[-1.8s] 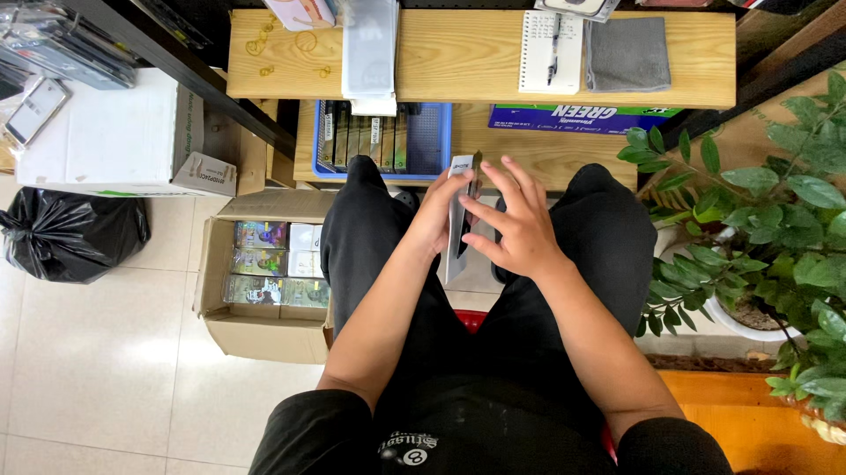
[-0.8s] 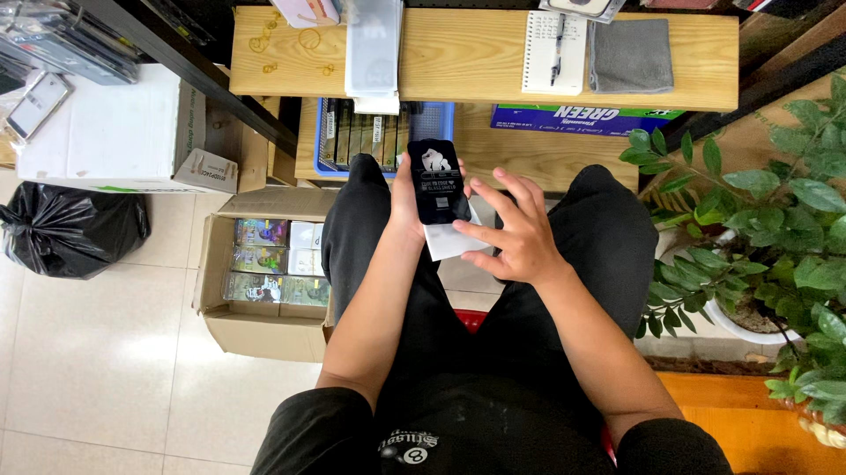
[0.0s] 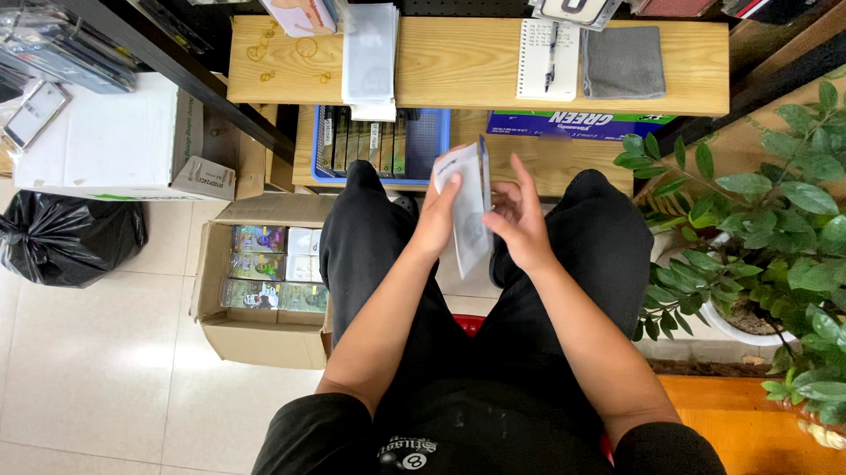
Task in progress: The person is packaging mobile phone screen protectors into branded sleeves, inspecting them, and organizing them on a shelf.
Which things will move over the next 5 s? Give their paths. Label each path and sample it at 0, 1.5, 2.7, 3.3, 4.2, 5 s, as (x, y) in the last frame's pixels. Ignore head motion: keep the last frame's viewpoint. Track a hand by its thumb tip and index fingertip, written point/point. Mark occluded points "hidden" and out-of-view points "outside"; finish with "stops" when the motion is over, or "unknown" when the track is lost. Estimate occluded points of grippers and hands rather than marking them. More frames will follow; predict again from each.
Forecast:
black glass screen protector: (484, 185) (535, 173) (535, 169) (532, 173) (527, 170) (480, 182)
left hand: (463, 172)/(464, 145) (457, 171)/(456, 176) (460, 171)/(459, 175) (459, 172)/(459, 175) (460, 172)/(459, 178) (440, 159)/(445, 169)
right hand: (481, 217)/(517, 159) (576, 184)/(512, 173) (574, 176)/(515, 167) (570, 181)/(518, 169) (564, 179)/(513, 165) (485, 210)/(507, 164)

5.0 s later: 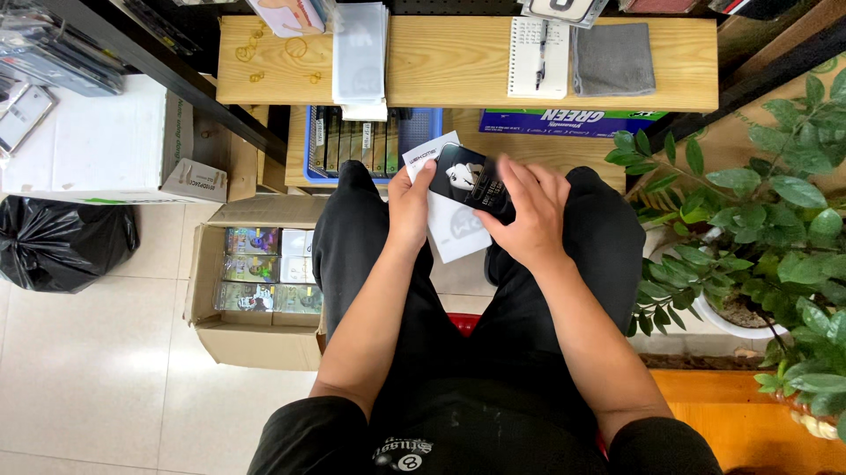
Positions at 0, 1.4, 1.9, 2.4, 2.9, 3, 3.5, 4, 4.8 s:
black glass screen protector: (472, 181) (477, 174) (477, 175) (478, 173) (472, 176) (478, 170) (478, 167) (478, 168) (517, 230)
white paper sleeve: (452, 214) (454, 212) (453, 213) (454, 212) (446, 208) (451, 205) (461, 212) (466, 216) (478, 294)
left hand: (432, 158)/(437, 167) (420, 161)/(423, 164) (421, 161)/(426, 163) (421, 160)/(425, 162) (424, 154)/(431, 159) (431, 165)/(437, 170) (469, 177)/(466, 179) (483, 188)/(481, 169) (502, 204)/(535, 226)
right hand: (477, 208)/(498, 162) (486, 197)/(532, 164) (487, 198)/(530, 166) (487, 197)/(533, 160) (482, 209)/(506, 153) (483, 206)/(514, 149) (473, 212)/(498, 169) (474, 214)/(501, 161) (580, 174)/(523, 156)

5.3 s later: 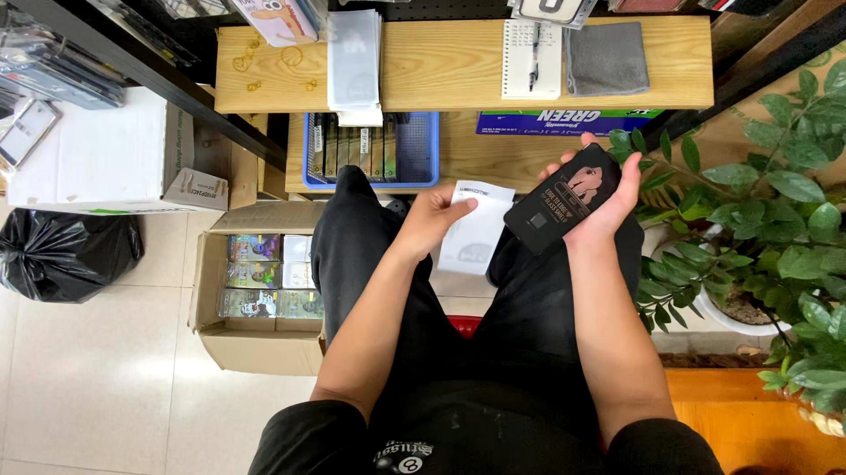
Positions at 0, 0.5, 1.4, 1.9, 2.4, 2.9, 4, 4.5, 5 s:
black glass screen protector: (562, 199) (560, 199) (555, 196) (553, 198) (525, 191) hidden hidden hidden hidden
white paper sleeve: (475, 228) (464, 242) (479, 277) (482, 278) (493, 261) (470, 248) (443, 153) (351, 47) hidden
left hand: (480, 203)/(481, 200) (484, 209)/(481, 208) (510, 246)/(507, 245) (510, 245)/(508, 245) (512, 221)/(509, 222) (482, 198)/(480, 197) (462, 163)/(413, 134) (375, 74)/(331, 53) (365, 75)/(325, 53)
right hand: (637, 162)/(585, 135) (633, 158)/(577, 132) (601, 144)/(538, 136) (611, 135)/(543, 127) (579, 152)/(527, 143) (487, 207)/(473, 188) (456, 181)/(452, 184) (433, 167)/(428, 160) (435, 178)/(430, 167)

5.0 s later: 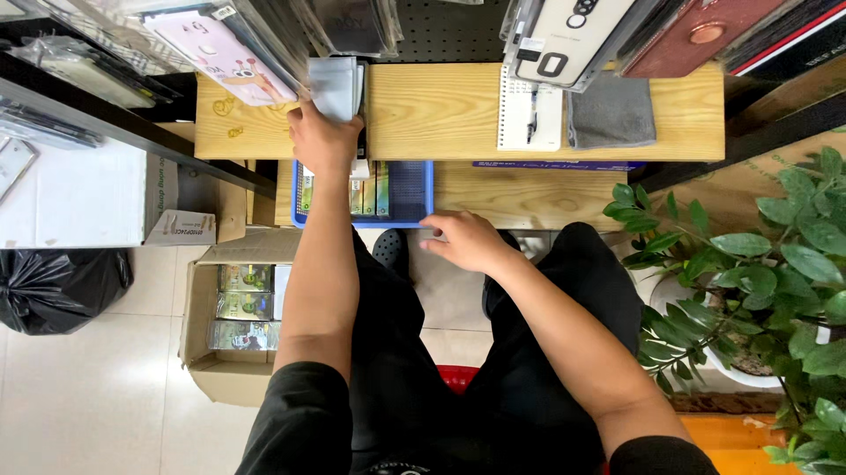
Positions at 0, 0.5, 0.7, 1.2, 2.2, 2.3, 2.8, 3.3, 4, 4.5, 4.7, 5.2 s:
stack of white sleeves: (336, 95) (333, 94) (366, 114) (425, 82) (447, 100) (447, 99) (440, 134) (424, 175) (442, 176) (445, 177) (451, 174) (453, 170)
left hand: (355, 126)/(313, 104) (350, 130)/(317, 115) (378, 153)/(333, 104) (462, 116)/(382, 59) (477, 123)/(415, 75) (477, 124)/(416, 77) (420, 120)/(427, 114) (415, 177)/(438, 153) (436, 189)/(428, 157) (436, 192)/(425, 161) (431, 196)/(423, 164) (418, 192)/(416, 164)
right hand: (427, 243)/(423, 228) (430, 239)/(425, 223) (437, 210)/(433, 200) (454, 136)/(456, 133) (449, 127)/(455, 116) (449, 127)/(453, 114) (439, 152)/(435, 149) (450, 178)/(461, 177) (495, 166)/(493, 173) (466, 182)/(477, 168) (476, 176)/(481, 161) (483, 170)/(493, 151)

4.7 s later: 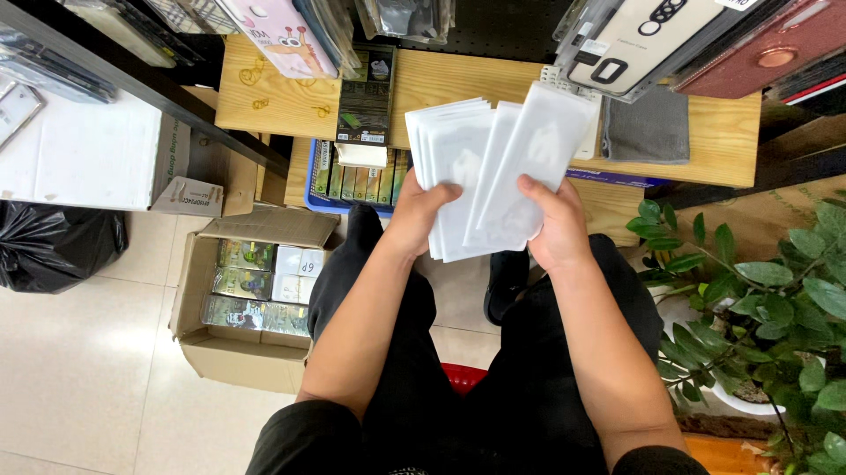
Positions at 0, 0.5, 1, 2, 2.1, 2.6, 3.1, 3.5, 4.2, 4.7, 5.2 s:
stack of white sleeves: (492, 173) (494, 169) (484, 172) (492, 168) (489, 170) (497, 167) (506, 151) (495, 111) (503, 119) (523, 153) (547, 140)
black retail box with white flap: (366, 96) (366, 96) (366, 96) (366, 96) (366, 96) (366, 96) (366, 96) (366, 96) (366, 96) (390, 114) (448, 185)
left hand: (466, 192)/(459, 159) (451, 187)/(451, 158) (477, 186)/(466, 153) (446, 173)/(448, 155) (459, 172)/(455, 152) (452, 164)/(455, 152) (494, 171)/(468, 133) (512, 127)/(470, 77) (479, 118)/(445, 75) (403, 165)/(351, 130) (460, 214)/(431, 169)
right hand: (515, 177)/(521, 163) (524, 171)/(535, 154) (499, 185)/(508, 168) (521, 171)/(519, 158) (512, 173)/(510, 158) (518, 172)/(520, 154) (502, 174)/(517, 152) (474, 123)/(495, 102) (485, 141)/(502, 118) (506, 170)/(523, 144) (543, 150)/(549, 130)

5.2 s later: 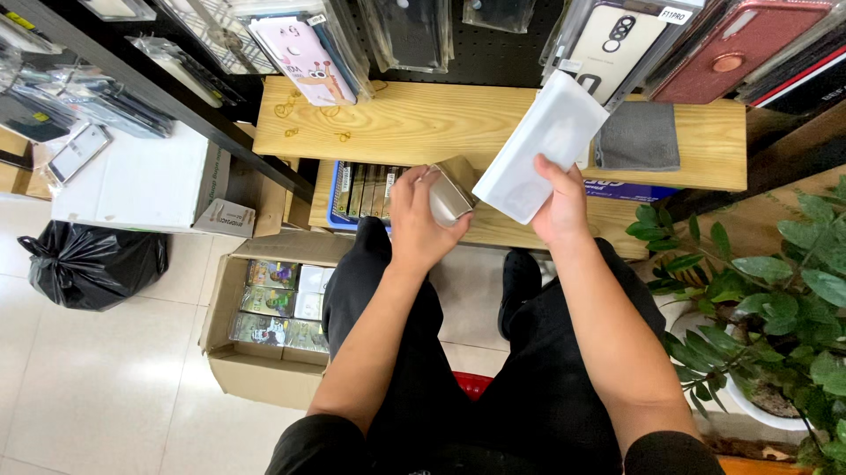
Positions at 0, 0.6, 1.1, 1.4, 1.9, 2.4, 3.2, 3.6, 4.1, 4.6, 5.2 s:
stack of white sleeves: (539, 148) (536, 155) (526, 167) (518, 165) (473, 182) hidden hidden hidden hidden hidden hidden
black retail box with white flap: (452, 189) (471, 199) (474, 204) (480, 208) (463, 195) (458, 182) (462, 190) (460, 189) (462, 189) (465, 198) (465, 197)
left hand: (465, 217)/(438, 176) (502, 220)/(456, 162) (505, 210)/(452, 155) (511, 212)/(469, 163) (496, 199)/(436, 157) (449, 200)/(414, 146) (428, 177)/(420, 146) (438, 179)/(432, 157) (423, 184)/(416, 143) (434, 223)/(424, 144) (435, 186)/(438, 150)
right hand: (536, 156)/(541, 140) (520, 171)/(544, 145) (500, 185)/(529, 167) (494, 185)/(518, 171) (469, 187)/(484, 178) (463, 245)/(476, 158) (479, 226)/(479, 158) (481, 222)/(474, 157) (481, 227)/(480, 157) (479, 251)/(474, 168) (477, 243)/(469, 167)

